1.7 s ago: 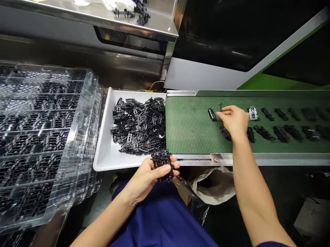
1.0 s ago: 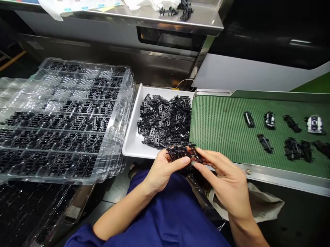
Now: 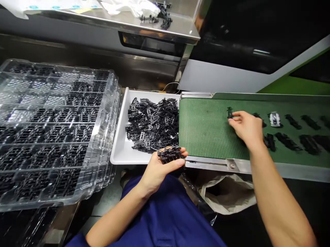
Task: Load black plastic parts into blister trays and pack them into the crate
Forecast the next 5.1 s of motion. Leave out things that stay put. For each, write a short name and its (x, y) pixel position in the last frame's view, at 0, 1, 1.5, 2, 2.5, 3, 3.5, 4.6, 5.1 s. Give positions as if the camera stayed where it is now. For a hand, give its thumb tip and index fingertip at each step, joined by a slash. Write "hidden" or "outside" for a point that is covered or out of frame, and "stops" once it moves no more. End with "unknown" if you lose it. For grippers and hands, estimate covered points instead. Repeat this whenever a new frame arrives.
stack of black plastic parts: (170, 154) (170, 171) (166, 167) (165, 175) (113, 195) outside outside hidden hidden
black plastic part: (230, 114) (181, 172) hidden hidden hidden hidden hidden hidden hidden
left hand: (185, 160)/(184, 150) (181, 175)/(184, 164) (179, 177)/(180, 166) (178, 183)/(178, 167) (124, 203)/(130, 190) outside/(7, 199) outside outside unknown
right hand: (225, 118)/(227, 117) (185, 184)/(188, 154) (183, 185)/(176, 158) (176, 172)/(176, 171) (107, 203)/(98, 197) outside/(9, 198) outside outside unknown

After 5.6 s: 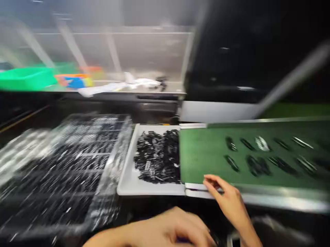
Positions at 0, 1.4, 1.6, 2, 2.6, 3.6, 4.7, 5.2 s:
stack of black plastic parts: hidden (170, 168) (140, 177) (109, 181) (94, 186) (102, 208) (129, 202) (123, 212)
left hand: (201, 223)/(202, 239) (160, 163)/(159, 163) (134, 174)/(138, 164) (104, 188)/(109, 174) (92, 192)/(101, 179) (98, 208)/(121, 198) (128, 201)/(143, 199) (125, 210)/(134, 209)
right hand: (207, 184)/(206, 180) (176, 165)/(181, 167) (141, 182)/(146, 182) (107, 187)/(113, 186) (92, 203)/(91, 196) (105, 225)/(106, 185) (134, 218)/(135, 176) (151, 170)/(151, 171)

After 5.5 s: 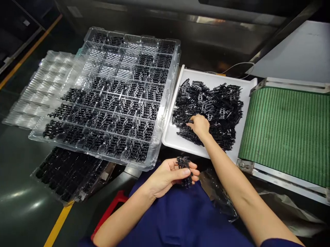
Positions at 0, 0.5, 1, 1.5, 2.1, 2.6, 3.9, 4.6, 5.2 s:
stack of black plastic parts: (184, 171) (188, 163) (192, 172) (186, 160) (179, 153) (181, 166) (197, 183) (189, 175) (175, 154)
left hand: (192, 170)/(195, 166) (192, 164)/(197, 157) (202, 182)/(202, 171) (195, 167)/(194, 155) (189, 161)/(188, 149) (190, 168)/(190, 161) (209, 191)/(211, 180) (201, 183)/(202, 174) (187, 158)/(184, 149)
right hand: (188, 122)/(190, 122) (204, 177)/(201, 177) (207, 182)/(206, 167) (202, 177)/(196, 161) (195, 170)/(186, 157) (187, 133)/(186, 132) (209, 206)/(209, 158) (198, 138)/(196, 137) (196, 143)/(195, 142)

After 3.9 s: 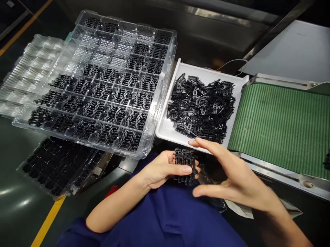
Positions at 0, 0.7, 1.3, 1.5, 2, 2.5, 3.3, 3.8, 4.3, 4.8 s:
stack of black plastic parts: (185, 167) (179, 161) (166, 142) (172, 141) (179, 148) (178, 146) (181, 151) (183, 163) (183, 159) (167, 147)
left hand: (195, 172)/(198, 164) (189, 167)/(191, 160) (177, 145)/(175, 137) (183, 147)/(181, 138) (188, 150)/(189, 143) (187, 151)/(188, 142) (193, 159)/(194, 148) (190, 170)/(193, 161) (194, 171)/(194, 160) (180, 152)/(178, 142)
right hand: (195, 187)/(196, 141) (190, 130)/(189, 129) (186, 131)/(185, 131) (189, 150)/(182, 142) (196, 163)/(196, 152) (192, 159)/(193, 151) (191, 150)/(188, 143) (198, 131)/(195, 131) (175, 123)/(176, 120) (190, 119)/(190, 119)

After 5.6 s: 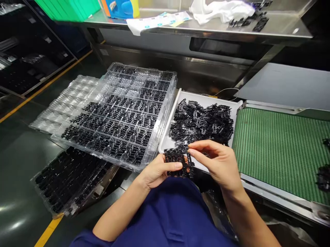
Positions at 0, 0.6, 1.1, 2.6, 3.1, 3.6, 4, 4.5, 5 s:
stack of black plastic parts: (179, 163) (174, 162) (155, 153) hidden hidden hidden hidden hidden hidden
stack of black plastic parts: hidden hidden hidden hidden hidden (324, 164) outside outside (227, 165)
left hand: (183, 166)/(186, 159) (183, 166)/(183, 156) (166, 164)/(169, 149) (123, 93)/(126, 89) unknown
right hand: (189, 151)/(189, 148) (182, 149)/(180, 148) (164, 154)/(173, 144) (125, 100)/(126, 92) (183, 114)/(193, 100) (317, 166)/(318, 169) outside outside (229, 165)/(228, 163)

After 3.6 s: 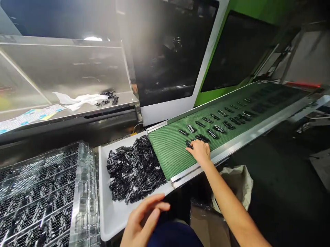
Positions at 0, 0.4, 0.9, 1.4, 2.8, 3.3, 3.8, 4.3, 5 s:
stack of black plastic parts: (189, 144) (192, 144) (197, 156) (144, 200) outside outside outside outside (162, 181)
black plastic part: hidden hidden (196, 146) (196, 146) (196, 146) (196, 146) (196, 146) (196, 146) (185, 177)
right hand: (189, 147)/(190, 147) (193, 144)/(192, 146) (199, 154)/(193, 155) (145, 199)/(146, 196) outside outside outside outside/(112, 240) (186, 164)/(184, 168)

